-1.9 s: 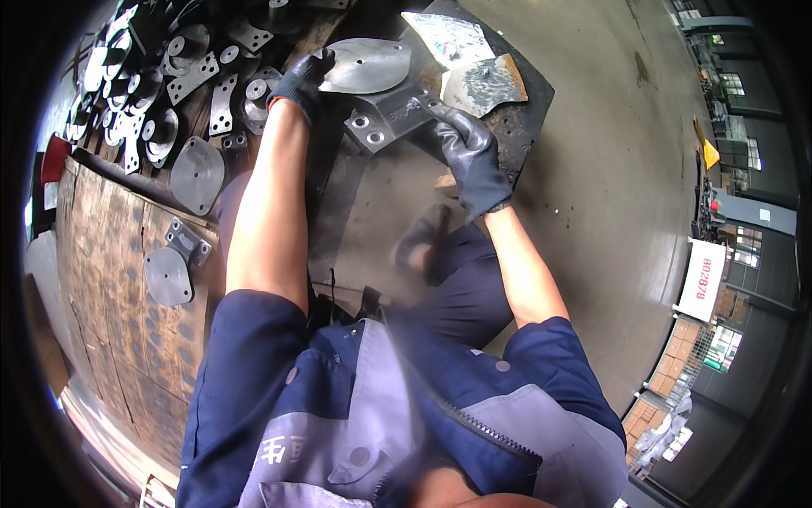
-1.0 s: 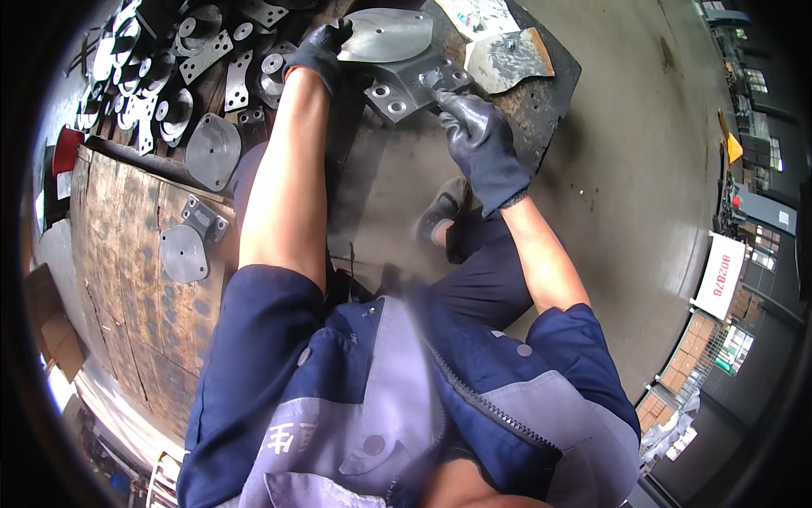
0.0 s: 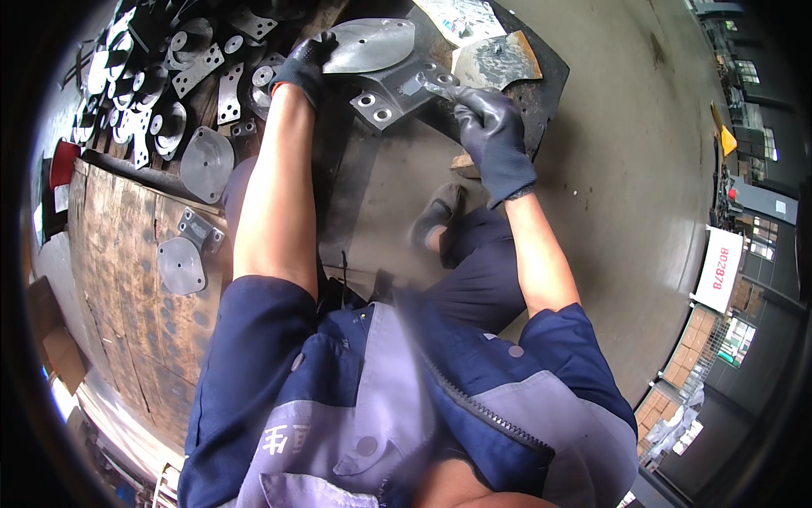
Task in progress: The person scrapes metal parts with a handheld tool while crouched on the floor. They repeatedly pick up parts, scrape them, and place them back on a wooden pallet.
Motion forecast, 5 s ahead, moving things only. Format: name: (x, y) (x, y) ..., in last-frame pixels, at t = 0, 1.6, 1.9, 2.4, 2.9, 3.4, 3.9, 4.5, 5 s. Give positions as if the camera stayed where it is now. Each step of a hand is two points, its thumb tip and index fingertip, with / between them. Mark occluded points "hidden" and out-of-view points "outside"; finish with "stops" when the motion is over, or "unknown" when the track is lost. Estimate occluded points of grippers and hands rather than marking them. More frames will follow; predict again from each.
metal mount with oval plate and four-hole bracket: (384, 69) (379, 68) (365, 63) (360, 73) (363, 75) (374, 73) stops
small flat scraper: (433, 86) (394, 112) (505, 79) (505, 60) (505, 58) (435, 62) (420, 75) stops
left hand: (335, 30)/(339, 39) (323, 34)/(315, 48) (309, 50)/(307, 57) (311, 65)/(314, 72) (315, 63)/(316, 70) (324, 57)/(322, 65) (326, 54)/(331, 60) stops
right hand: (466, 106)/(454, 93) (438, 121)/(423, 108) (506, 82)/(505, 75) (516, 72)/(518, 71) (514, 74)/(511, 64) (473, 82)/(457, 66) (447, 88)/(435, 80) stops

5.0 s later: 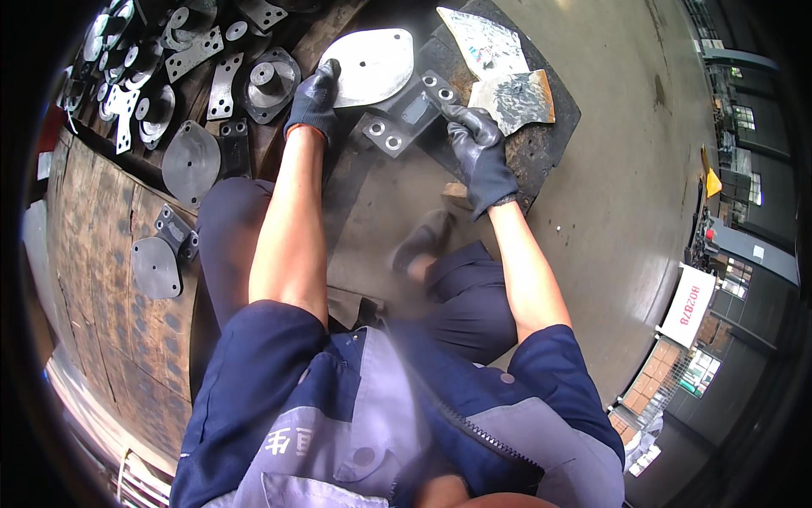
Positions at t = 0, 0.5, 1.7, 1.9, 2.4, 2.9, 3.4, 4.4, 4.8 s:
metal mount with oval plate and four-hole bracket: (386, 89) (386, 88) (385, 88) (384, 88) (382, 90) (384, 89) (382, 88) (393, 86) (340, 45)
small flat scraper: (435, 103) (436, 116) (414, 136) (415, 140) (434, 107) (425, 127) (446, 109) (426, 161) (437, 146)
left hand: (337, 58)/(338, 64) (340, 60)/(337, 64) (338, 59)/(338, 63) (338, 60)/(337, 66) (337, 60)/(336, 68) (337, 60)/(336, 66) (334, 61)/(332, 72) (337, 58)/(352, 62) (320, 15)/(307, 29)
right hand: (454, 123)/(447, 111) (448, 130)/(440, 117) (427, 144)/(424, 146) (439, 145)/(428, 136) (449, 124)/(445, 114) (440, 142)/(426, 129) (456, 129)/(455, 123) (453, 128)/(436, 116) (435, 112)/(413, 103)

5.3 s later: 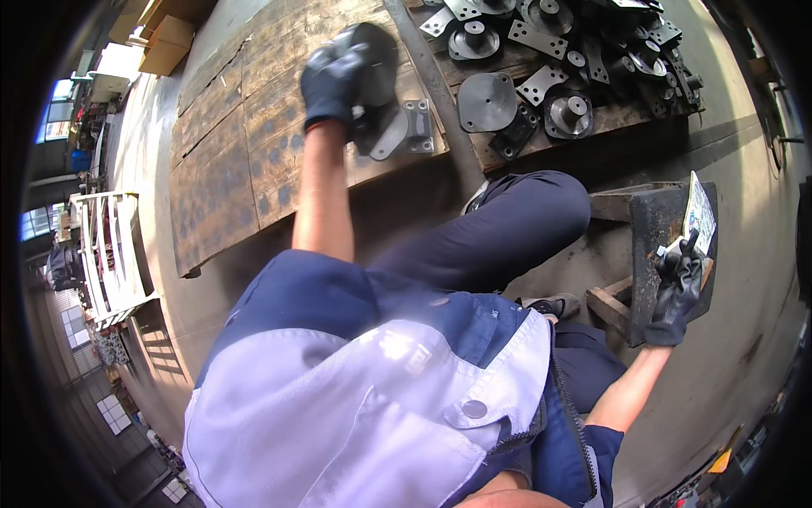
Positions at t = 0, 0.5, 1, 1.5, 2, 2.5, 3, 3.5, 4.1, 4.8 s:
metal mount with oval plate and four-hole bracket: (368, 86) (306, 166) (314, 171) (333, 156) stops
metal mount with oval plate and four-hole bracket: (497, 112) (497, 112) (497, 112) (497, 109) (507, 108) (653, 137) (653, 207) (627, 183) stops
small flat scraper: (669, 250) (667, 253) (669, 253) (683, 268) (677, 267) (680, 286) (680, 308) (671, 293) (691, 287) (692, 274)
left hand: (361, 48)/(349, 57) (283, 174)/(287, 173) (286, 176)/(278, 188) (476, 113)/(464, 105) (484, 89)/(472, 100) (638, 98)/(621, 90) (650, 148)/(642, 154) (625, 138)/(615, 132) (631, 135)/(612, 134) (631, 132)/(613, 134)
right hand: (690, 260)/(685, 244) (672, 275)/(669, 265) (670, 266)/(667, 256) (675, 285)/(671, 272) (670, 283)/(665, 271) (676, 294)/(671, 288) (668, 312)/(667, 306) (666, 303)/(663, 300) (690, 294)/(691, 294) (687, 283)/(695, 273)

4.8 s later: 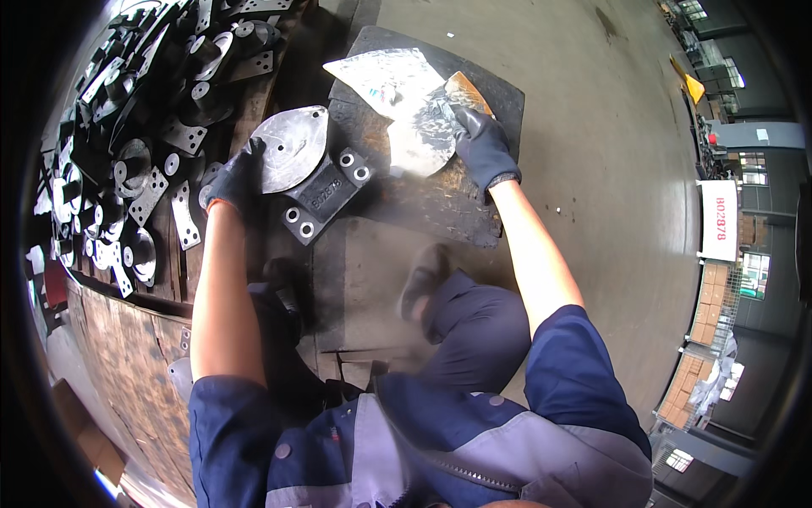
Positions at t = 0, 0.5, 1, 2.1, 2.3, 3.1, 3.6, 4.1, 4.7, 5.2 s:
metal mount with oval plate and four-hole bracket: (306, 169) (312, 167) (329, 155) (316, 160) (313, 162) (327, 157) stops
small flat scraper: (453, 117) (447, 126) hidden (346, 184) (345, 181) (371, 173) (363, 180) (358, 187) (343, 205) (357, 184)
left hand: (250, 141)/(255, 153) (267, 139)/(265, 145) (288, 128)/(285, 136) (274, 134)/(277, 136) (270, 134)/(274, 140) (281, 133)/(279, 135) (278, 127)/(283, 129) (280, 127)/(283, 134) stops
right hand: (460, 130)/(455, 110) (449, 133)/(440, 127) (395, 172)/(371, 168) (362, 173)/(358, 174) (359, 168)/(362, 164) (395, 168)/(385, 166) (380, 199)/(372, 186) (369, 207)/(362, 196) (362, 219)/(350, 208) (377, 199)/(368, 189)

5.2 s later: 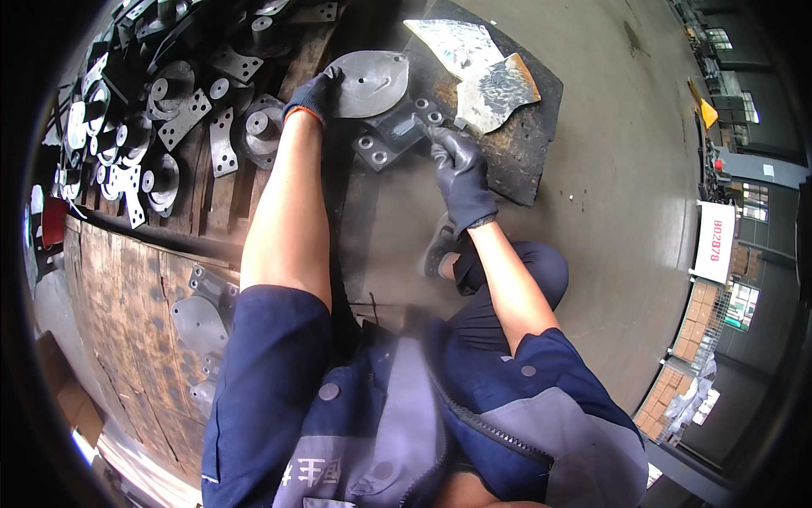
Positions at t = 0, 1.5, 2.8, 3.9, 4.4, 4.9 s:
small flat scraper: (422, 127) (413, 138) (402, 146) (425, 129) (419, 135) (404, 146)
right hand: (439, 144)/(433, 133) (427, 158)/(416, 146) (423, 157)/(412, 145) (439, 147)/(434, 137) (428, 153)/(419, 144) (420, 163)/(409, 152)

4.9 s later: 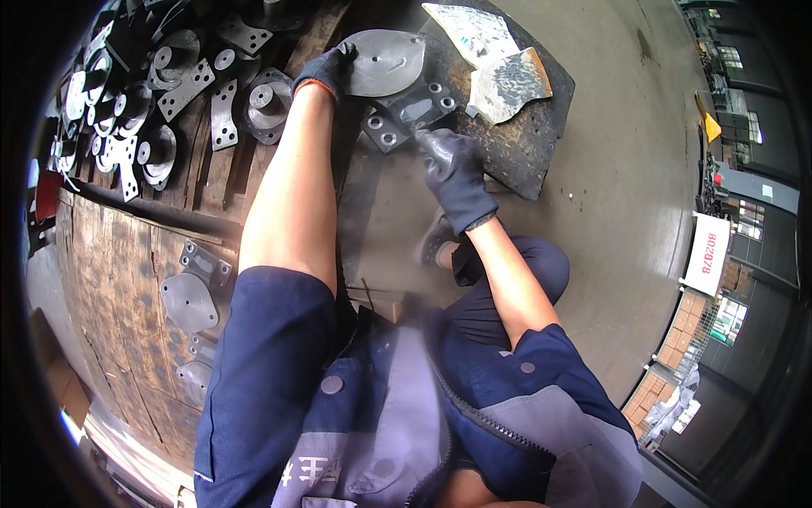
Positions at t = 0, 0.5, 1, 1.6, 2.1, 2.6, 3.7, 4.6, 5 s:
metal mount with oval plate and four-hole bracket: (395, 86) (389, 87) (395, 82) (338, 48) (121, 340) (150, 323) (150, 340) stops
metal mount with round boss and post: (157, 154) (157, 154) (157, 154) (157, 154) (157, 154) (157, 154) (157, 154) (166, 162) (173, 172)
small flat scraper: (414, 130) (384, 148) (501, 104) (555, 97) (551, 100) (573, 122) (575, 111) (556, 104) (554, 97)
left hand: (358, 48)/(350, 54) (350, 51)/(340, 56) (359, 53)/(354, 59) (355, 33)/(333, 43) (117, 312)/(108, 308) (136, 336)/(141, 328) (266, 163)/(263, 165) (162, 147)/(156, 161) (167, 169)/(159, 185)
right hand: (429, 148)/(418, 136) (414, 160)/(401, 149) (518, 122)/(508, 109) (550, 110)/(536, 100) (564, 118)/(551, 100) (566, 133)/(554, 127) (582, 135)/(570, 117) (568, 130)/(557, 113) (564, 123)/(550, 107)

